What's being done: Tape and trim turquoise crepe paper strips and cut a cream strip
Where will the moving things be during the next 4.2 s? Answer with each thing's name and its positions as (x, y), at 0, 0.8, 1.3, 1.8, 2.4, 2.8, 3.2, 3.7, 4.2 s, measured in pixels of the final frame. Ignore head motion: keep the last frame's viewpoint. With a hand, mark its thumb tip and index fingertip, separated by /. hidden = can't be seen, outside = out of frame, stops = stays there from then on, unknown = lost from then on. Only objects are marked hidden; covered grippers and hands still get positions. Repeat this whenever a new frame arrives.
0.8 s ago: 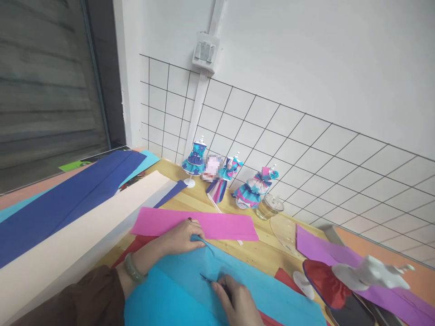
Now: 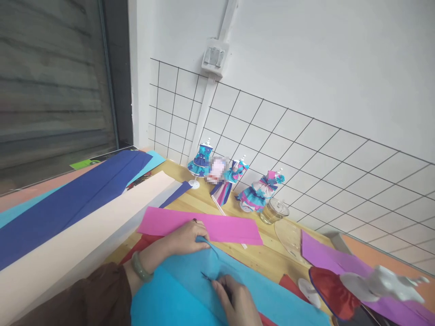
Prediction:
small thread snips: (213, 281) (207, 276) (203, 271) (200, 270) (198, 268) (195, 266) (191, 263) (189, 262) (186, 257)
wide turquoise crepe paper sheet: (190, 295) (189, 294) (188, 292) (187, 293) (184, 292) (179, 290) (175, 290) (173, 290) (171, 288)
left hand: (209, 249)/(208, 246) (210, 248)/(209, 246) (209, 249)/(209, 246) (209, 249)/(209, 246) (198, 246)/(197, 238) (193, 239)/(191, 235) stops
right hand: (214, 278)/(215, 295) (207, 274)/(209, 289) (203, 270)/(205, 284) (201, 268)/(202, 282) (200, 265)/(200, 279) (196, 264)/(198, 276) (193, 261)/(194, 274) (190, 260)/(192, 273) (188, 256)/(188, 269)

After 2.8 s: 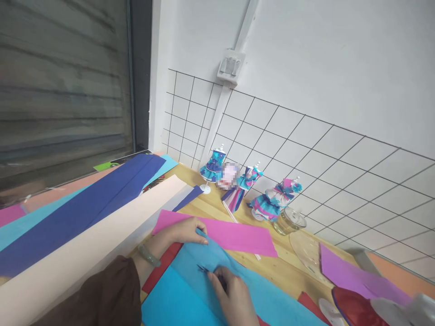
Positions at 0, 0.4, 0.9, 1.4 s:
small thread snips: (209, 273) (205, 269) (203, 268) (200, 263)
wide turquoise crepe paper sheet: (194, 297) (190, 296) (187, 296) (185, 294)
right hand: (210, 271)/(212, 284) (207, 268)/(208, 282) (205, 266)/(205, 280) (202, 262)/(202, 276)

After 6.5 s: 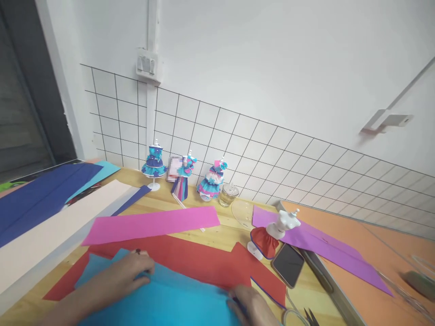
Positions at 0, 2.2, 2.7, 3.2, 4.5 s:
wide turquoise crepe paper sheet: (173, 306) outside (115, 311) (104, 296) (104, 296)
turquoise crepe paper strip: hidden (183, 241) (183, 241) (178, 239) (136, 229)
left hand: (147, 274)/(148, 280) (89, 299)/(97, 298) unknown

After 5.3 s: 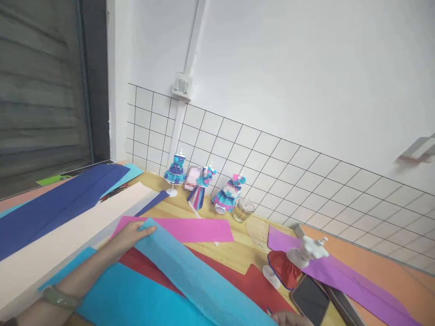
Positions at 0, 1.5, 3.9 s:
wide turquoise crepe paper sheet: (133, 297) (133, 297) (161, 305)
turquoise crepe paper strip: (200, 283) (216, 305) (174, 279)
left hand: (161, 228)/(160, 233) (178, 249)/(192, 244) unknown

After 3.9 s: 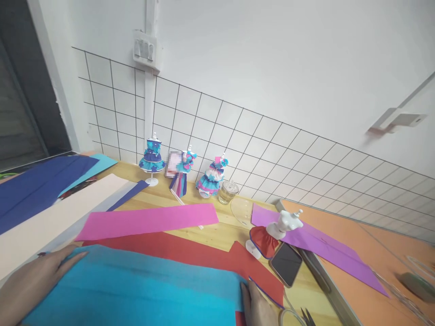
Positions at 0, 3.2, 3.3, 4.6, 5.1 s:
wide turquoise crepe paper sheet: (139, 297) (168, 264) (170, 263) (80, 315) (80, 315)
pink crepe paper strip: (150, 220) (150, 220) (150, 220) (133, 253) (127, 244)
large red crepe paper sheet: (170, 249) (170, 249) (170, 249) hidden (170, 286)

